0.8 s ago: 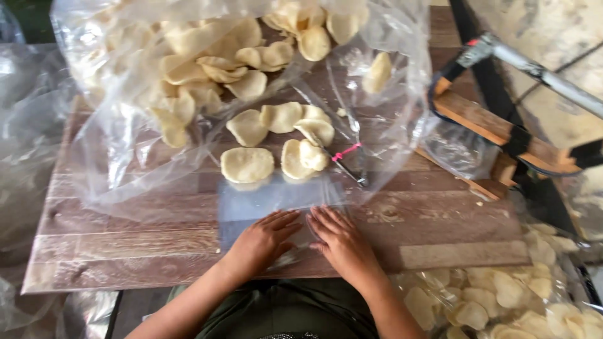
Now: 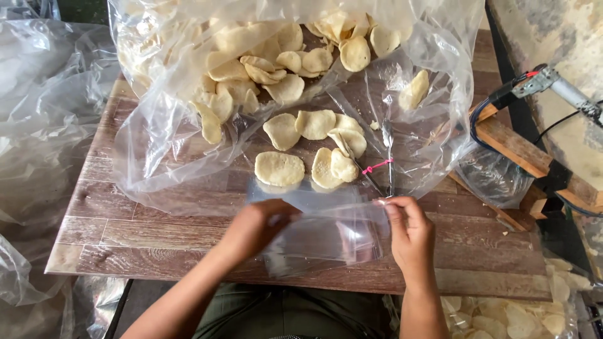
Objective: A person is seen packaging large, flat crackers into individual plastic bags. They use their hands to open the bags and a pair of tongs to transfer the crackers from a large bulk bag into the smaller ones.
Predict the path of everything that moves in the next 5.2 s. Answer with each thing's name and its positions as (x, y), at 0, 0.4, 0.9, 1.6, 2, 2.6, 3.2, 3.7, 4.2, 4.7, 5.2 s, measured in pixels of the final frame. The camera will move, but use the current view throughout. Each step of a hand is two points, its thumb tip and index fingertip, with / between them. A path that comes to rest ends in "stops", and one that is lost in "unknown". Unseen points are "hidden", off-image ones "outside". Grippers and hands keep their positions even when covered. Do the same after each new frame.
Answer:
small clear plastic bag: (325, 226) (319, 223) (321, 215) (259, 97) (274, 97) (257, 90) (278, 93) (286, 107) (263, 95) (274, 98) (280, 96)
metal tongs with pink band: (369, 171) (369, 171) (369, 171) (392, 171) (404, 123) (335, 157) (393, 130) (369, 113) (385, 210) (419, 139) (399, 154)
large oval cracker: (280, 169) (280, 169) (280, 169) (280, 169) (280, 169) (280, 169) (324, 112) (298, 159) (316, 177) (378, 72) (339, 73)
curved pale cracker: (282, 131) (282, 131) (282, 131) (282, 131) (350, 94) (279, 104) hidden hidden hidden hidden (290, 128)
left hand: (291, 219)/(297, 213) (281, 186)/(282, 196) (313, 215)/(327, 203) (275, 107)/(282, 96) (295, 90)/(300, 84) (251, 59)/(264, 58) (311, 95)/(315, 106) (300, 76)/(311, 73) (290, 72)/(301, 69) (306, 88)/(313, 75) (283, 54)/(299, 45)
right hand: (383, 207)/(376, 207) (347, 202)/(362, 187) (341, 200)/(346, 170) (395, 184)/(399, 173) (421, 153)/(417, 130) (354, 174)/(347, 155) (421, 147)/(415, 125) (398, 141)/(394, 116) (400, 230)/(395, 210) (423, 179)/(419, 153) (403, 192)/(404, 166)

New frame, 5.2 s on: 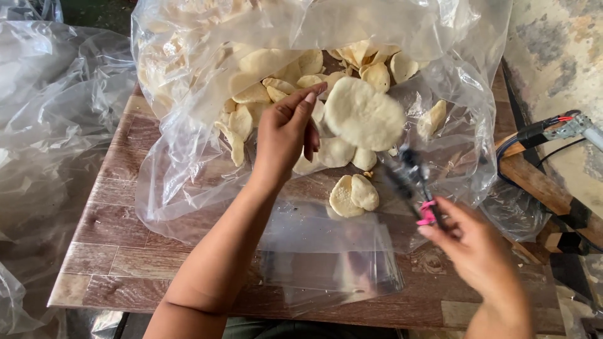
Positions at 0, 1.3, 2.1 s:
small clear plastic bag: (306, 137) (313, 137) (323, 148)
metal tongs with pink band: (418, 193) (407, 189) (463, 197)
large oval cracker: (364, 114) (333, 187) (432, 132)
left hand: (314, 98)/(329, 88) (315, 100)/(332, 92) (341, 128)/(355, 121)
right hand: (422, 232)/(422, 204) (413, 224)/(409, 200) (467, 228)/(442, 200)

